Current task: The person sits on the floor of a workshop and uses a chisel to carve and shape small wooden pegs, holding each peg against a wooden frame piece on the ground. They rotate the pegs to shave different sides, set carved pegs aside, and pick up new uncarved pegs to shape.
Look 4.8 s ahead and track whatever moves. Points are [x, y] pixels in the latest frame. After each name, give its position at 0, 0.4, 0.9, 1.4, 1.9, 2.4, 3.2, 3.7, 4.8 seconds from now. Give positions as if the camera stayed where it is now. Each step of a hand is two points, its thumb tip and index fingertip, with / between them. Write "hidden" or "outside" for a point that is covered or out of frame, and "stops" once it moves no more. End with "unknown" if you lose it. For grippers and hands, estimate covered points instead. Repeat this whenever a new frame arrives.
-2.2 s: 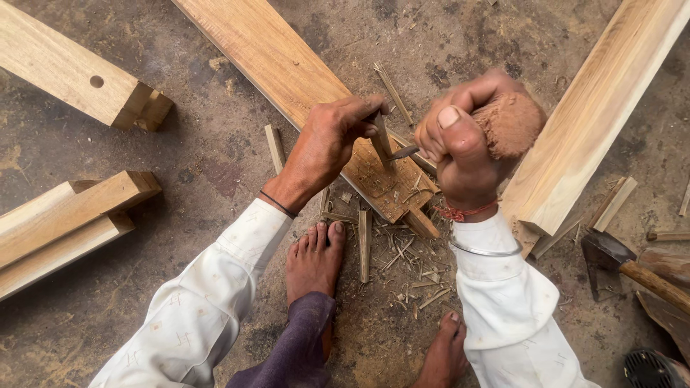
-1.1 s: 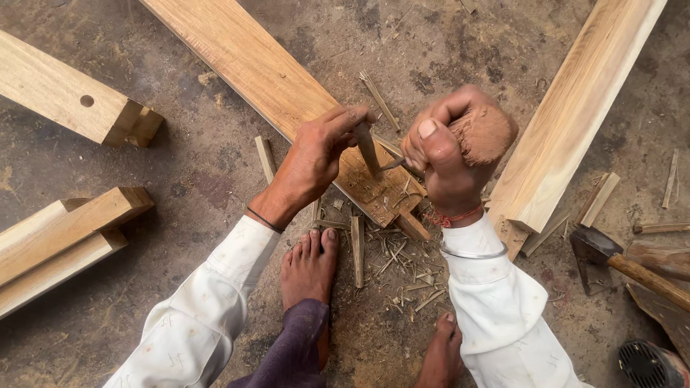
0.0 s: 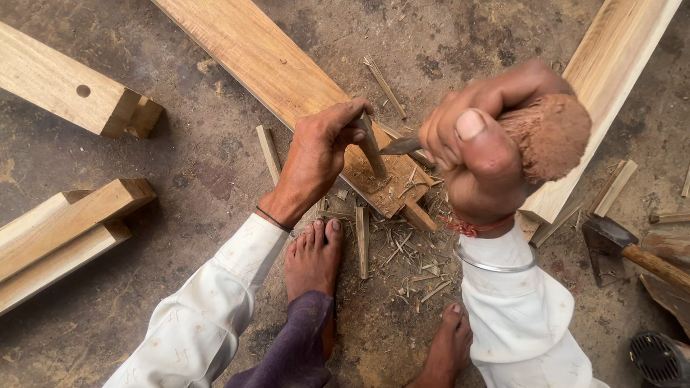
wooden-handled chisel: [528, 138] [550, 128] [486, 132] [445, 142] [461, 130] [517, 107] [458, 130] [464, 128] [510, 125]
left hand: [356, 130]/[370, 107] [354, 132]/[371, 110] [355, 130]/[376, 112] [348, 133]/[374, 107] [356, 134]/[372, 106] [361, 131]/[373, 104] [367, 126]/[371, 99] [384, 129]/[376, 99] [380, 121]/[372, 93]
right hand: [453, 124]/[461, 130] [461, 115]/[471, 116] [423, 118]/[433, 128] [407, 125]/[423, 136] [425, 111]/[434, 124] [457, 96]/[469, 99] [419, 122]/[432, 129] [430, 117]/[442, 127] [444, 105]/[451, 120]

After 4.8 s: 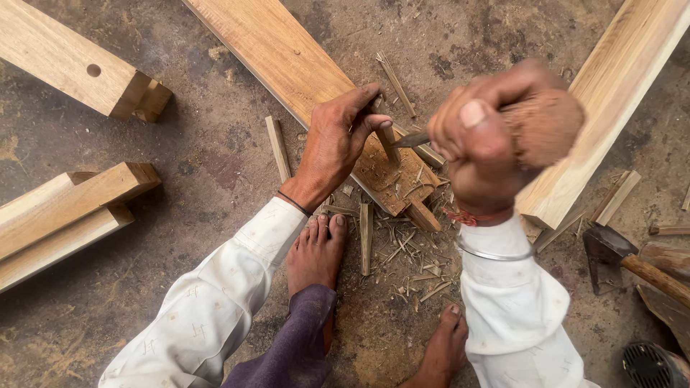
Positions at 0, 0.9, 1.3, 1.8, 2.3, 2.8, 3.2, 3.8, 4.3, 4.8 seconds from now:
wooden-handled chisel: [524, 128] [485, 154] [480, 155] [535, 133] [473, 119] [484, 130] [494, 118] [542, 122] [466, 126] [522, 111]
small wooden peg: [385, 137] [375, 136] [370, 137] [386, 138] [390, 140] [392, 139] [392, 136] [398, 139] stops
left hand: [390, 118]/[384, 90] [342, 126]/[359, 108] [352, 127]/[354, 100] [376, 122]/[386, 107] [372, 126]/[389, 108] [378, 121]/[395, 103] [378, 117]/[394, 99] [396, 114]/[409, 95] [400, 114]/[403, 91] [401, 118]/[401, 97]
right hand: [459, 104]/[465, 120] [457, 134]/[463, 147] [448, 135]/[458, 143] [477, 110]/[482, 121] [430, 99]/[439, 114] [448, 104]/[458, 120] [454, 95]/[464, 115] [484, 97]/[487, 112] [450, 106]/[458, 120] [492, 88]/[502, 101]

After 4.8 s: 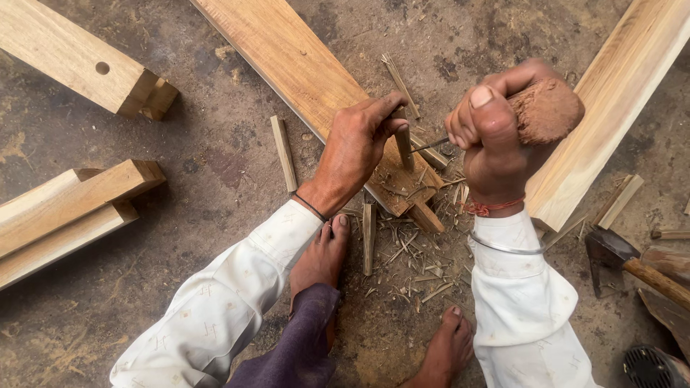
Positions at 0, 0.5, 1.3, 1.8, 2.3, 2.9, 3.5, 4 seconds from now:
wooden-handled chisel: [528, 114] [548, 142] [500, 142] [492, 168] [508, 130] [503, 130] [487, 167] [479, 164]
small wooden peg: [403, 141] [401, 141] [395, 140] [390, 142] [389, 146] [391, 148] [371, 140] [369, 156]
left hand: [406, 120]/[406, 99] [403, 124]/[404, 101] [386, 119]/[396, 102] [382, 128]/[389, 93] [379, 133]/[390, 119] [379, 131]/[401, 115] [376, 150]/[385, 144] [368, 182]/[373, 164]
right hand: [498, 90]/[507, 104] [481, 125]/[489, 135] [467, 122]/[478, 131] [457, 154]/[464, 166] [471, 110]/[476, 129] [456, 119]/[460, 132] [456, 147]/[463, 158] [446, 144]/[456, 154]

